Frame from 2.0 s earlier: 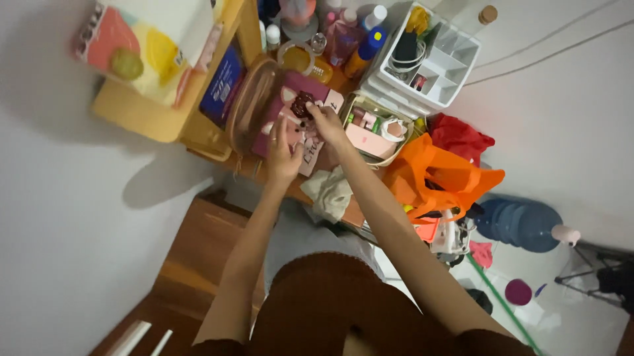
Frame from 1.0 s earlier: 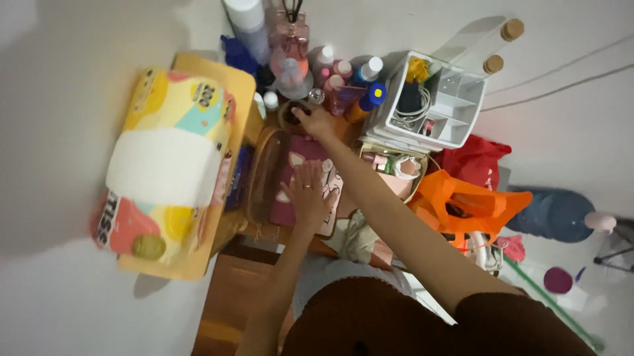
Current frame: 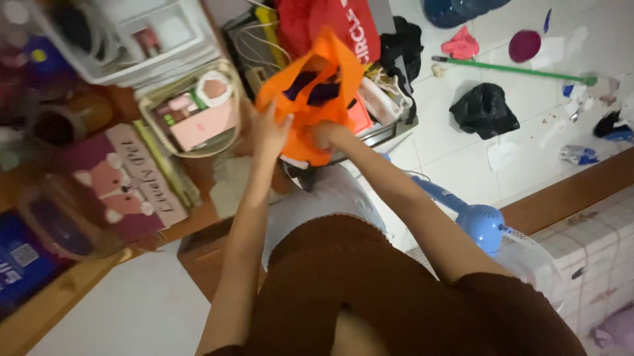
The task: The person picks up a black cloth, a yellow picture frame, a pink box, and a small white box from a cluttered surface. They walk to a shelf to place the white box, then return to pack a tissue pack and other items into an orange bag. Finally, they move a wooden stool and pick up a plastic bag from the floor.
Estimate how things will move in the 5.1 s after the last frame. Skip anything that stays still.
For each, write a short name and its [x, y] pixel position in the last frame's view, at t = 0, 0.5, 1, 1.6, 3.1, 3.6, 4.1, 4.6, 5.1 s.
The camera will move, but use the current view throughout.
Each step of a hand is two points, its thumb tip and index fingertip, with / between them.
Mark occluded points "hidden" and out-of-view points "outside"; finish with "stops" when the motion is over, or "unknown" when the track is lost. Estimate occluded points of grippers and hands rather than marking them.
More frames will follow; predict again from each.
orange tote bag: [310, 99] [322, 101] [321, 91] [333, 91] [351, 91] [362, 90] [347, 99] [357, 96] [368, 101]
white piece of paper: hidden hidden hidden hidden hidden hidden hidden [360, 99] [435, 62]
left hand: [291, 114]/[273, 97] [287, 129]/[281, 88] [295, 104]/[278, 68] [300, 104]/[289, 59] [314, 95]/[303, 53] [319, 114]/[325, 76] [312, 132]/[317, 96] [308, 118]/[313, 82] [307, 112]/[309, 69]
right hand: [315, 140]/[319, 137] [309, 102]/[304, 81] [314, 94]/[311, 72] [341, 73]/[334, 73] [342, 79]/[345, 84] [361, 80]/[357, 78] [332, 68]/[326, 57] [358, 96]/[355, 93] [446, 68]/[444, 73]

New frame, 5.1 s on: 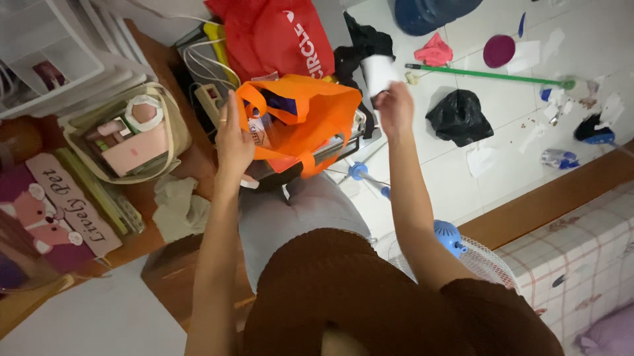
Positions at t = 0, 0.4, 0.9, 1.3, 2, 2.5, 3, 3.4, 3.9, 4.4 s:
orange tote bag: [299, 121] [288, 120] [259, 116] [291, 120] [341, 205] [354, 252] outside outside [501, 353] [599, 351]
white piece of paper: [378, 75] [408, 67] hidden hidden hidden hidden hidden hidden hidden hidden
left hand: [239, 133]/[232, 90] [235, 138]/[241, 114] [205, 147]/[206, 104] [224, 130]/[239, 88] [341, 211]/[370, 188] [379, 306]/[408, 284] outside outside [493, 350]/[511, 350] [574, 351]/[596, 330]
right hand: [395, 81]/[392, 85] [314, 117]/[335, 91] [254, 144]/[252, 129] [277, 128]/[274, 108] [378, 190]/[370, 202] [329, 275]/[342, 265] outside outside [482, 337]/[480, 332] [597, 342]/[609, 335]

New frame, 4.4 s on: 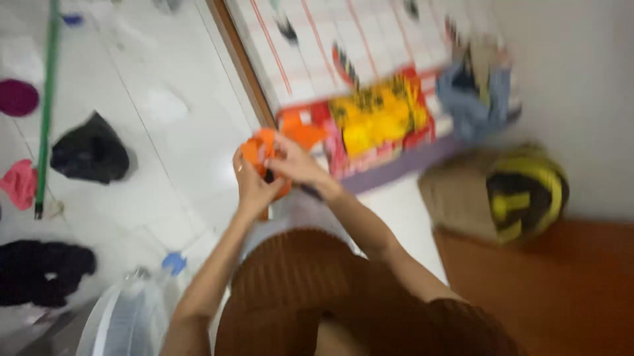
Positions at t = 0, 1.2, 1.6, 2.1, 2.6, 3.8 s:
orange tote bag: [277, 153] [134, 74] outside outside outside outside
left hand: [290, 173]/[259, 139] outside outside outside outside outside
right hand: [262, 158]/[255, 132] outside outside outside outside outside

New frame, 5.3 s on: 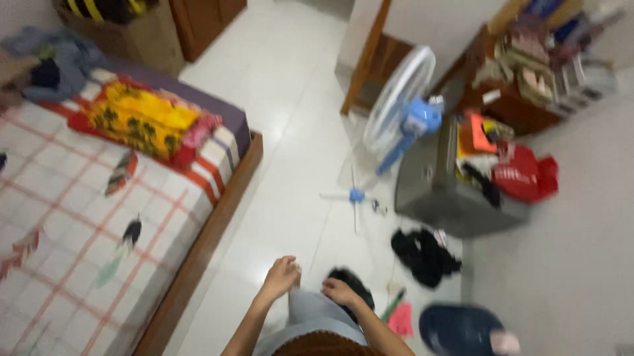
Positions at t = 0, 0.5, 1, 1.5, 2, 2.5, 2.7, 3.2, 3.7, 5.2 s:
wooden chair: [381, 64] [381, 64] [381, 64] [381, 64] [381, 64] [381, 64] [381, 64] [390, 64] [391, 72] [331, 94]
left hand: [298, 269]/[297, 260] [294, 180]/[291, 173] [280, 118]/[282, 114] [323, 78]/[328, 77] [358, 50]/[363, 49] [382, 17]/[385, 18] [394, 0]/outside outside outside outside/[344, 1]
right hand: [321, 287]/[321, 283] [308, 174]/[307, 170] [295, 138]/[297, 138] [324, 95]/[326, 99] [357, 68]/[357, 68] [372, 53]/[375, 59] [377, 42]/[380, 50] [380, 16]/[388, 19] [381, 40]/[379, 34] [289, 43]/[283, 51]

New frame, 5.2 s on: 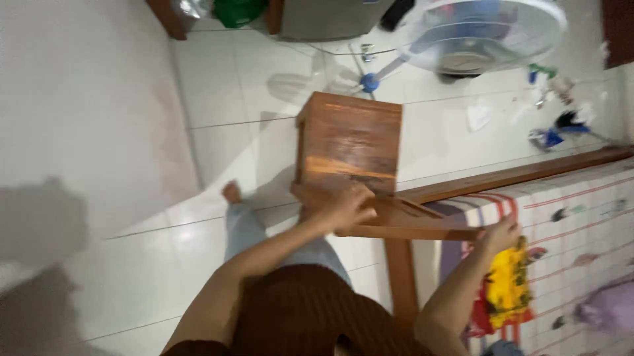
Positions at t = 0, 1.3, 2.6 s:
left hand: [375, 211]/[373, 194] [250, 67]/[242, 55] [220, 25]/[206, 31]
right hand: [504, 208]/[504, 209] [324, 89]/[328, 86] [248, 29]/[250, 24]

